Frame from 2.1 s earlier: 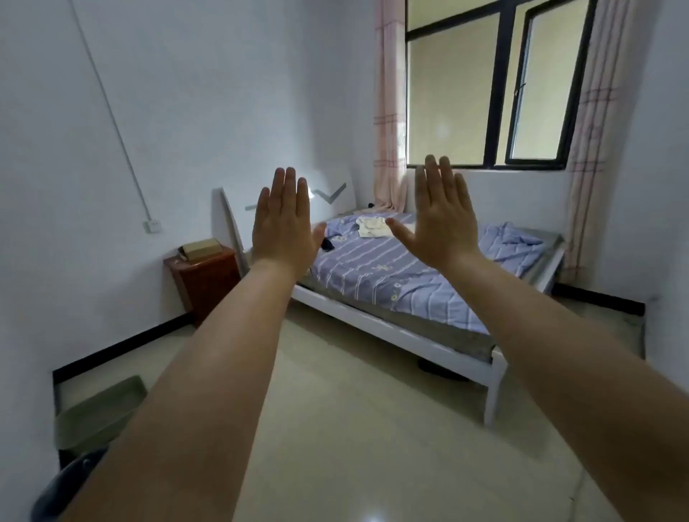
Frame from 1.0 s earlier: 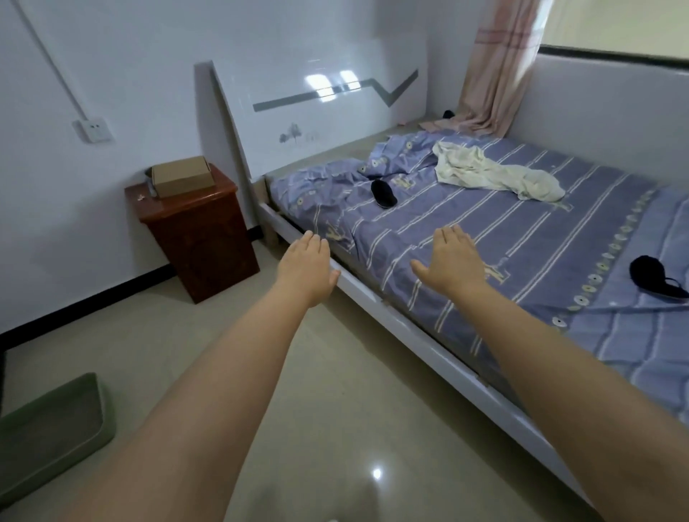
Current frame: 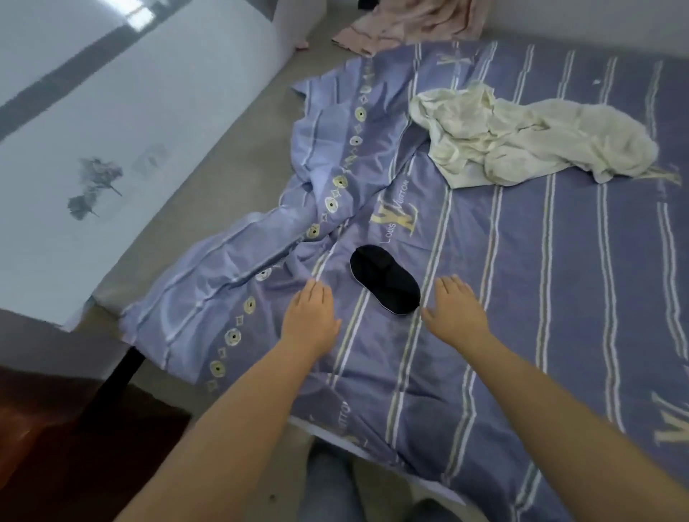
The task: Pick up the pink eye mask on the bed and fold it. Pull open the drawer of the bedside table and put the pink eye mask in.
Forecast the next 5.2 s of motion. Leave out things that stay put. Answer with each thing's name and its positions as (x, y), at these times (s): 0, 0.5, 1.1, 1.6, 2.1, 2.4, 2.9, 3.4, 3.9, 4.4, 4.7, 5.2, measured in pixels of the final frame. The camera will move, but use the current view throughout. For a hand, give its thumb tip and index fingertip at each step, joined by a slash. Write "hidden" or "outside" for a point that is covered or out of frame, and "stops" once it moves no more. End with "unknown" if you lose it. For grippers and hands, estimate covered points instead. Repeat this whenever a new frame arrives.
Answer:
pink eye mask with black back: (385, 279) (381, 278) (369, 259) (387, 263) (417, 144) outside outside outside outside (147, 183) outside outside
left hand: (338, 311)/(323, 275) (364, 310)/(371, 293) (351, 263)/(349, 267) (381, 257)/(379, 258) (385, 141)/(402, 144) outside outside outside outside (153, 194)/(150, 173) outside outside
right hand: (423, 305)/(437, 279) (415, 292)/(410, 289) (409, 248)/(409, 248) (414, 256)/(415, 260) (488, 169)/(494, 179) (561, 106)/(598, 116) (652, 44)/(621, 77) outside outside (203, 133)/(209, 143) outside outside/(4, 478)

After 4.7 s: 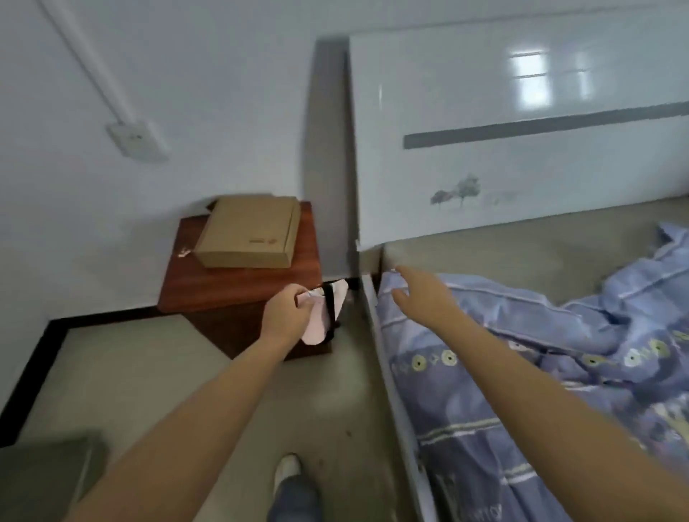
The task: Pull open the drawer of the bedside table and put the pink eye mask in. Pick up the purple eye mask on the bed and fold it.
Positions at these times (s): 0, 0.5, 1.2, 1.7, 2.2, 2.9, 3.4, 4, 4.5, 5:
pink eye mask with black back: (324, 311) (182, 322) (186, 339) (188, 318) (212, 320) (206, 350) hidden hidden hidden hidden
wooden bedside table drawer: (250, 316) (250, 316) (246, 319) (242, 326) (242, 325) (229, 354) hidden hidden hidden hidden
left hand: (306, 298)/(307, 296) (179, 332)/(182, 337) (184, 349)/(187, 348) (175, 329)/(181, 324) (208, 321)/(210, 324) (356, 423)/(378, 389) unknown
right hand: (396, 284)/(399, 269) (279, 305)/(295, 299) (295, 324)/(312, 310) (249, 347)/(252, 338) (257, 355)/(253, 341) (377, 456)/(413, 435) unknown

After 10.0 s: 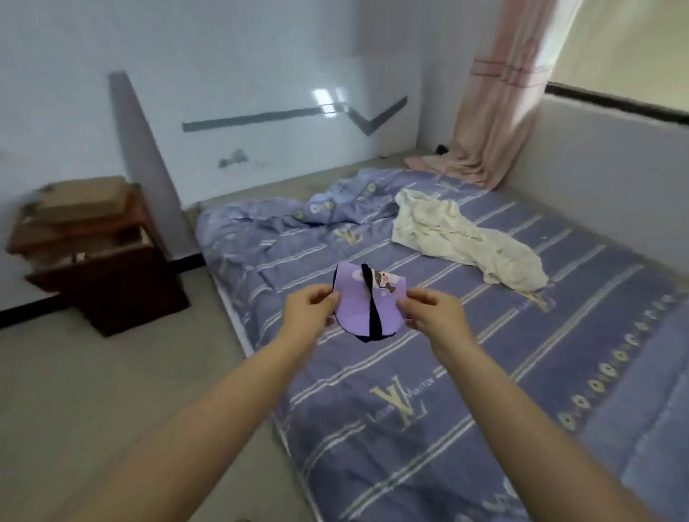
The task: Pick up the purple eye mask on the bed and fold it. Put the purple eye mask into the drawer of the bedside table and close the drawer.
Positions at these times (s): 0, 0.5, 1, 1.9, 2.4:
purple eye mask with black back: (369, 301) (61, 253) (91, 239) hidden hidden
wooden bedside table drawer: (91, 262) (91, 262) (91, 262) (78, 241) (75, 236)
left hand: (336, 296)/(347, 299) (16, 255)/(18, 258) (33, 251)/(14, 230) (40, 261)/(40, 241) (48, 227)/(44, 232)
right hand: (396, 304)/(392, 295) (82, 245)/(84, 245) (103, 235)/(106, 237) (108, 242)/(111, 223) (113, 240)/(113, 229)

